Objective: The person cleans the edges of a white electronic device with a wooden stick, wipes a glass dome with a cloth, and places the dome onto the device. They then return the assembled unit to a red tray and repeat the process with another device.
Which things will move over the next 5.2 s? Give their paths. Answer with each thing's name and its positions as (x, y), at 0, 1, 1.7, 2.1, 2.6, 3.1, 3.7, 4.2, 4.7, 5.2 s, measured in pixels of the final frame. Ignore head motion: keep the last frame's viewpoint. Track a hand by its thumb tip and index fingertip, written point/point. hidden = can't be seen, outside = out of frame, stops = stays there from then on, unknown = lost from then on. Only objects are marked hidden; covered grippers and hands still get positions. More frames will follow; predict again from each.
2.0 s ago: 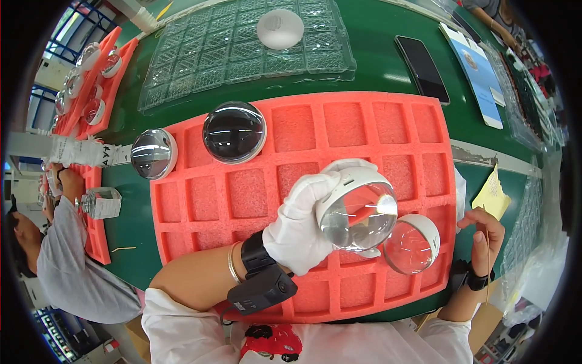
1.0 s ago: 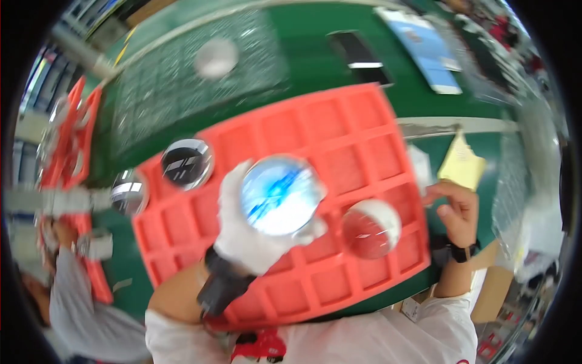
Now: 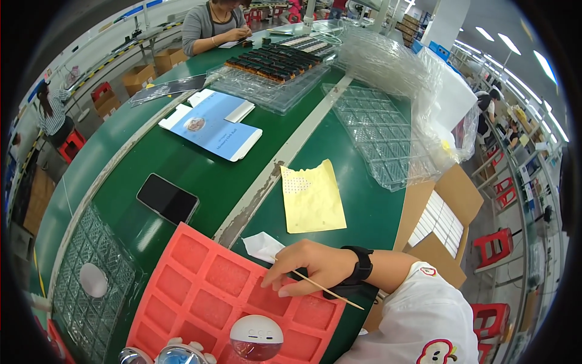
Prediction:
white electronic device with glass dome: (179, 357) outside (193, 362) (195, 356) (194, 358) (190, 361) outside outside (192, 358) (206, 356)
thin wooden stick: (327, 290) (327, 285) (333, 257) (336, 240) (333, 236) (330, 235) (321, 248) (314, 258) (329, 233) (329, 233)
left hand: (149, 358)/(176, 338) (161, 358)/(181, 339) (157, 353)/(182, 335) (160, 345)/(188, 332) (156, 346)/(185, 330) (152, 350)/(182, 334) outside/(171, 346) (153, 360)/(170, 341) (152, 350)/(179, 333) (159, 349)/(189, 330)
right hand: (284, 294)/(265, 285) (281, 290)/(266, 281) (271, 252)/(263, 255) (282, 242)/(270, 243) (282, 239)/(273, 240) (282, 238)/(273, 240) (270, 258)/(262, 258) (272, 261)/(264, 260) (280, 235)/(271, 238) (282, 234)/(273, 237)

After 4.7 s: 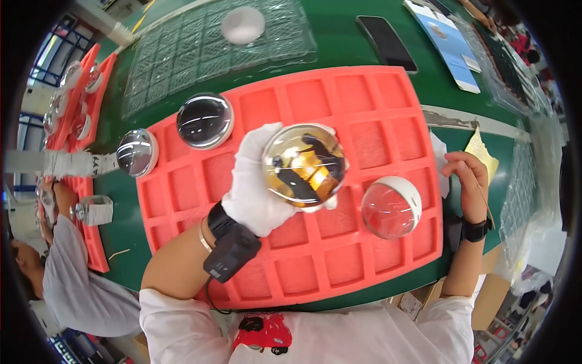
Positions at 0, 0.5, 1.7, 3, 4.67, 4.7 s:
white electronic device with glass dome: (304, 166) (309, 179) (309, 184) (310, 177) (302, 173) (302, 173)
left hand: (265, 117)/(327, 131) (267, 126)/(324, 141) (259, 132)/(294, 135) (262, 131)/(286, 128) (274, 119)/(323, 147) (274, 119)/(322, 147)

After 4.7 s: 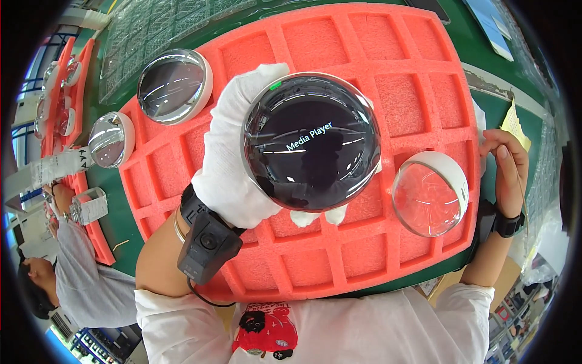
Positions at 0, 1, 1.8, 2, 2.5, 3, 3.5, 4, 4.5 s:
white electronic device with glass dome: (311, 142) (329, 130) (312, 135) (310, 133) (320, 141) (178, 277) (112, 296) (112, 273) (91, 257)
thin wooden stick: (524, 200) hidden (503, 183) (492, 173) (476, 119) hidden hidden hidden hidden
left hand: (265, 66)/(340, 103) (270, 75)/(328, 94) (269, 59)/(366, 99) (266, 61)/(362, 100) (277, 59)/(371, 107) (84, 230)/(197, 247) (85, 294)/(89, 275) (99, 270)/(96, 257) (84, 256)/(77, 244)

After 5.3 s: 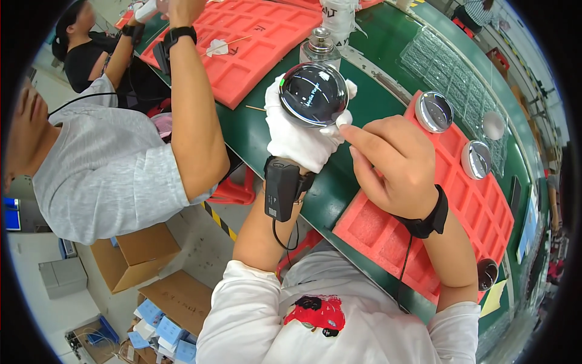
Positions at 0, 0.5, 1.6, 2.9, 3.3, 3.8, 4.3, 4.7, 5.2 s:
white electronic device with glass dome: (314, 94) (317, 95) (315, 100) (308, 101) (280, 99) (340, 117) (406, 144) (451, 170) (451, 170)
left hand: (279, 75)/(330, 71) (285, 81)/(329, 73) (289, 90)/(328, 81) (288, 96)/(330, 88) (303, 110)/(326, 94) (279, 79)/(309, 55) (486, 253)/(495, 221) (470, 276)/(493, 260) (430, 294)/(450, 268)
right hand: (362, 146)/(348, 130) (357, 149)/(340, 130) (358, 149)/(345, 131) (373, 179)/(364, 165) (400, 256)/(398, 247) (422, 291)/(427, 282) (490, 278)/(488, 280) (482, 262)/(483, 265) (496, 265)/(494, 267)

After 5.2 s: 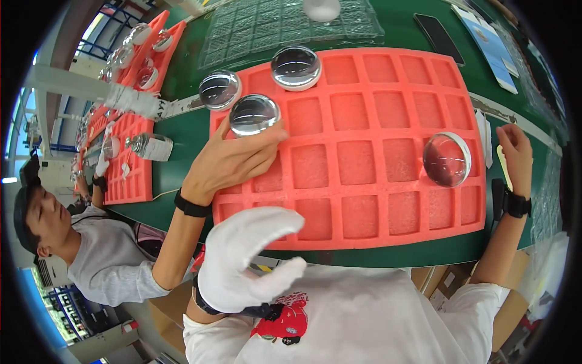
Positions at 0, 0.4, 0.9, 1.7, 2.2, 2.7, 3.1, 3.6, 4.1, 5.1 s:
white electronic device with glass dome: (255, 117) (255, 117) (277, 141) (365, 219) (349, 195) (340, 190) (304, 167) (310, 178) (300, 189) (310, 143)
left hand: (297, 266)/(297, 224) (244, 118)/(224, 89) (296, 161)/(268, 111) (363, 237)/(366, 173) (355, 243)/(341, 136) (314, 145)/(359, 153) (276, 137)/(323, 133) (279, 137)/(331, 137) (336, 213)/(316, 150) (283, 108)/(321, 103)
right hand: (498, 131)/(500, 135) (507, 145)/(509, 146) (363, 209)/(355, 188) (400, 173)/(348, 161) (391, 174)/(340, 171) (385, 171)/(333, 170) (371, 197)/(359, 210) (377, 216)/(373, 218) (402, 242)/(395, 238) (496, 145)/(499, 151)

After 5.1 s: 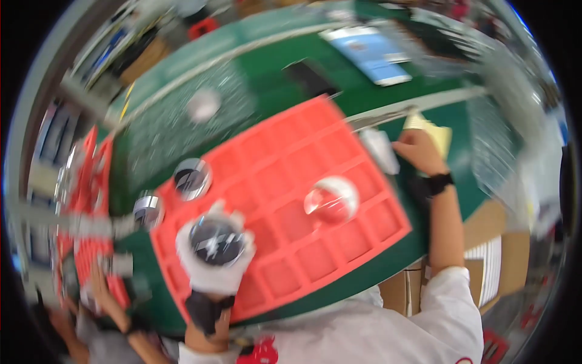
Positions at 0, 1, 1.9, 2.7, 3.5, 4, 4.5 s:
white electronic device with glass dome: (217, 240) (211, 255) (210, 255) (216, 238) (222, 138) (261, 135) hidden
thin wooden stick: hidden hidden (397, 131) (409, 124) (396, 132) (397, 138) hidden
left hand: (188, 223)/(216, 204) (208, 245)/(222, 228) (192, 232)/(213, 226) (184, 228)/(215, 215) (200, 119)/(221, 114) (261, 152)/(254, 117) (276, 143)/(271, 135)
right hand: (397, 146)/(404, 148) (394, 153)/(397, 149) (398, 143)/(395, 138) (406, 133)/(405, 133) (397, 143)/(398, 143) (397, 149)/(399, 147) (412, 147)/(410, 142)

